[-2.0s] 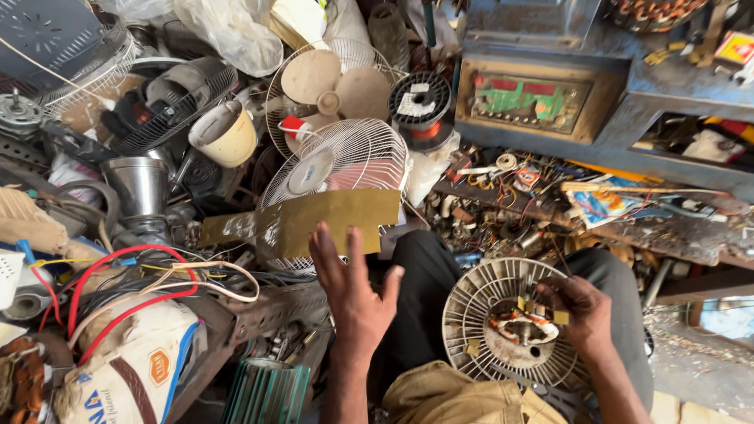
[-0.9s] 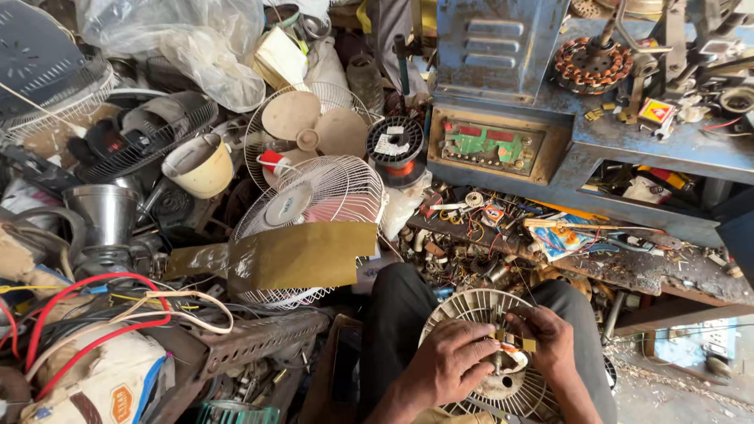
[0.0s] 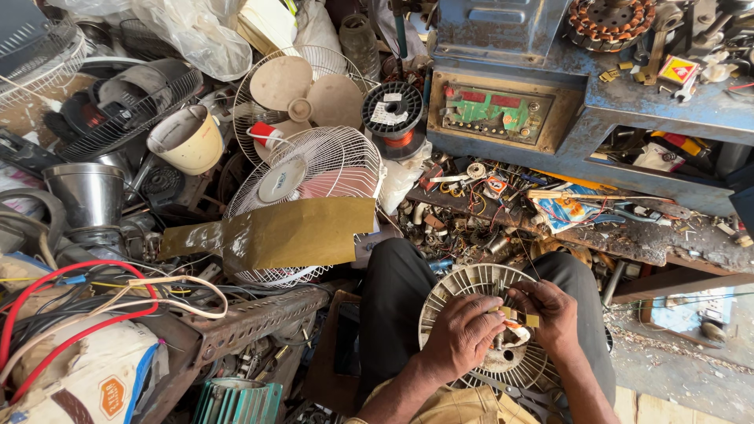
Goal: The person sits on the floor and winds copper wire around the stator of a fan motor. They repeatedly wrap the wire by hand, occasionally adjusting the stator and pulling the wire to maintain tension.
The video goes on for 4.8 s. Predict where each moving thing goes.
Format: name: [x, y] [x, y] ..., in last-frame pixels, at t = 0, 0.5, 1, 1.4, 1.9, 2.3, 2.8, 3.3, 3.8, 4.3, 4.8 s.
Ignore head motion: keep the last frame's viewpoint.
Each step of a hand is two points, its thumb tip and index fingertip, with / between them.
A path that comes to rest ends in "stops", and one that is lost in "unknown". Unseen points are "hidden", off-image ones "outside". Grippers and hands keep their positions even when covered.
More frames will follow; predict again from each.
thin copper wire: [533, 265] [532, 264] [533, 265] [533, 265] [533, 265] [533, 265] [539, 291] [545, 321] hidden hidden hidden
left hand: [505, 332]/[501, 317] [506, 332]/[502, 318] [507, 332]/[503, 318] [507, 334]/[503, 318] [505, 332]/[500, 318] [503, 331]/[499, 318] [518, 297]/[506, 290] [503, 356]/[505, 347] [511, 308]/[518, 300] [518, 307]/[508, 301] [505, 299]/[505, 290]
right hand: [511, 291]/[511, 284] [511, 291]/[512, 285] [513, 293]/[513, 285] [513, 292]/[514, 285] [513, 291]/[512, 285] [511, 290]/[512, 283] [526, 267]/[538, 269] [548, 329]/[555, 327] [521, 381]/[521, 381] [524, 325]/[517, 319] [530, 282]/[535, 280]

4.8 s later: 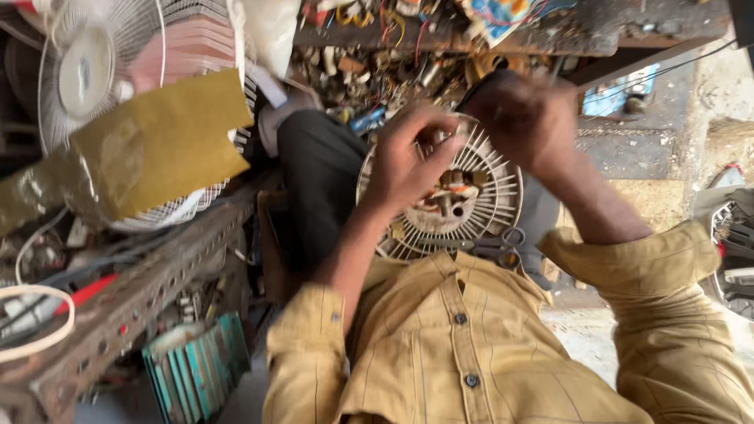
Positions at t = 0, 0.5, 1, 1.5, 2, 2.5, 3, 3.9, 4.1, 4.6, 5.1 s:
thin copper wire: hidden hidden hidden hidden hidden hidden [489, 100] [510, 122] [507, 135] [515, 133] hidden
left hand: [447, 149]/[445, 137] [446, 199]/[444, 195] [452, 195]/[452, 178] [458, 159]/[459, 150] [463, 146]/[457, 140] [447, 158]/[446, 149] [452, 216]/[453, 200] [445, 215]/[448, 204] [442, 216]/[445, 209] [435, 213]/[444, 210] [451, 152]/[442, 154]
right hand: [471, 118]/[476, 114] [471, 155]/[478, 145] [494, 207]/[500, 201] [481, 220]/[466, 212] [470, 150]/[465, 153] [475, 129]/[483, 128] [481, 158]/[484, 152] [504, 209]/[510, 203] [513, 235]/[516, 224] [543, 237]/[543, 235] [461, 123]/[467, 118]

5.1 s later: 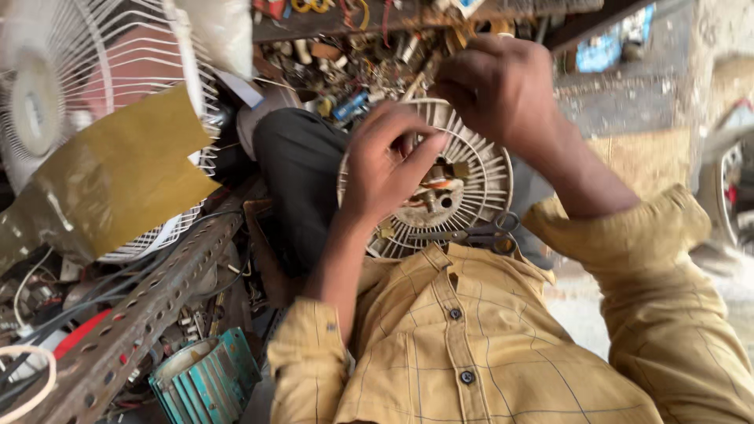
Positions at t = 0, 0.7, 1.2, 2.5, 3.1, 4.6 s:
left hand: [433, 139]/[424, 142] [445, 131]/[433, 123] [428, 148]/[425, 139] [445, 125]/[436, 118] [451, 124]/[442, 115] [438, 204]/[447, 193]
right hand: [443, 105]/[448, 99] [452, 122]/[448, 120] [448, 97]/[451, 95] [453, 111]/[454, 115] [466, 100]/[465, 103] [483, 154]/[485, 150]

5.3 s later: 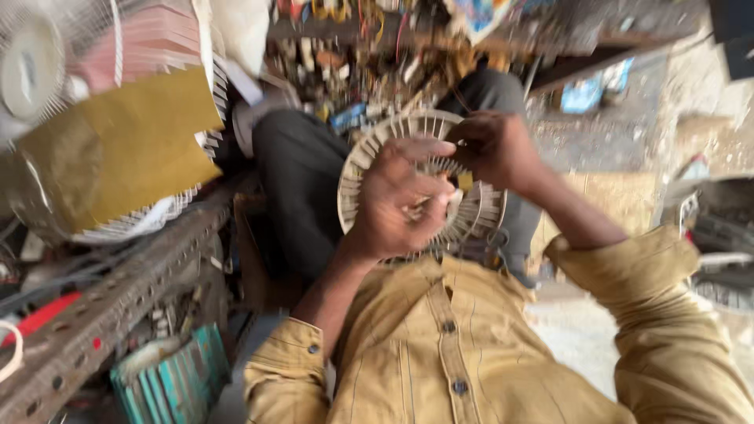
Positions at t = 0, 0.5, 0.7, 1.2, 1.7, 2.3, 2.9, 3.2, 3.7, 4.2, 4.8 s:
thin copper wire: [462, 104] [488, 87] [486, 117] [482, 186] hidden hidden hidden hidden hidden [485, 145] hidden
left hand: [443, 195]/[441, 186] [440, 211]/[438, 203] [443, 160]/[439, 147] [442, 215]/[441, 211] [451, 149]/[438, 140] [455, 148]/[445, 138] [446, 147]/[434, 137] [436, 215]/[445, 202] [445, 171]/[446, 163] [443, 212]/[447, 199] [455, 147]/[444, 138]
right hand: [469, 143]/[466, 136] [476, 167]/[477, 167] [452, 112]/[458, 109] [502, 178]/[506, 177] [466, 127]/[477, 123] [467, 154]/[458, 155] [458, 150]/[460, 136] [476, 174]/[477, 169] [481, 218]/[480, 219] [504, 137]/[511, 130] [459, 168]/[463, 169]

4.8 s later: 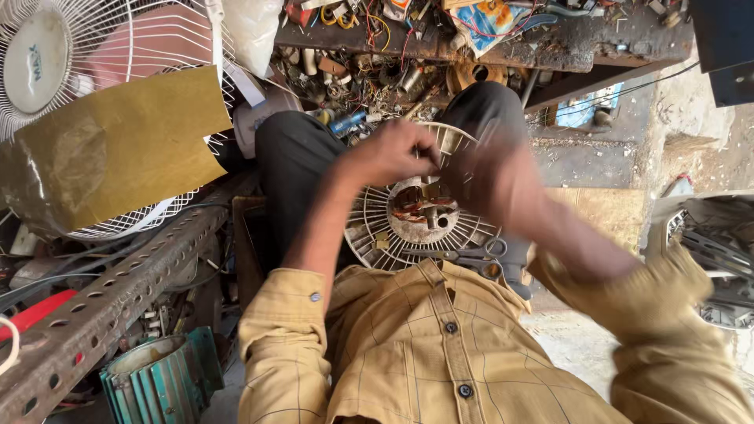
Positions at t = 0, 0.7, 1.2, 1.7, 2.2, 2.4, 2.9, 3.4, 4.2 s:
thin copper wire: hidden hidden hidden hidden hidden hidden hidden [472, 114] [467, 177]
left hand: [455, 158]/[444, 148] [449, 162]/[450, 155] [453, 157]/[439, 148] [430, 165]/[427, 160] [442, 235]/[435, 228] [446, 153]/[439, 151] [423, 200]/[424, 181] [424, 172]/[426, 164] [439, 229]/[434, 223]
right hand: [458, 178]/[462, 179] [461, 211]/[452, 209] [451, 163]/[456, 148] [462, 138]/[466, 138] [456, 181]/[457, 172] [463, 126]/[466, 130] [499, 148]/[504, 149] [447, 185]/[453, 186] [473, 168]/[477, 163]

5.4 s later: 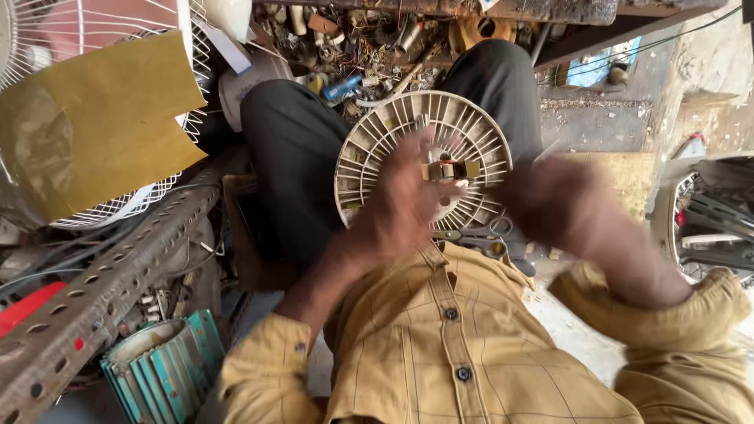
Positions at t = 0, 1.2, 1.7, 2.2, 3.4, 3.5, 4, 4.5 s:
fan motor stator on round white grille: [434, 177] [430, 178] [432, 171] [424, 169] [427, 164] stops
thin copper wire: hidden hidden [478, 64] [460, 64] stops
left hand: [447, 189]/[449, 166] [442, 167]/[448, 159] [438, 179]/[429, 137] [440, 171]/[456, 138] [430, 154]/[425, 146] [429, 153]/[425, 144] [428, 158]/[412, 119] [407, 163]/[390, 117]
right hand: [483, 201]/[480, 194] [478, 213]/[462, 213] [454, 106]/[468, 107] [444, 103]/[442, 97] [437, 97]/[443, 97] stops

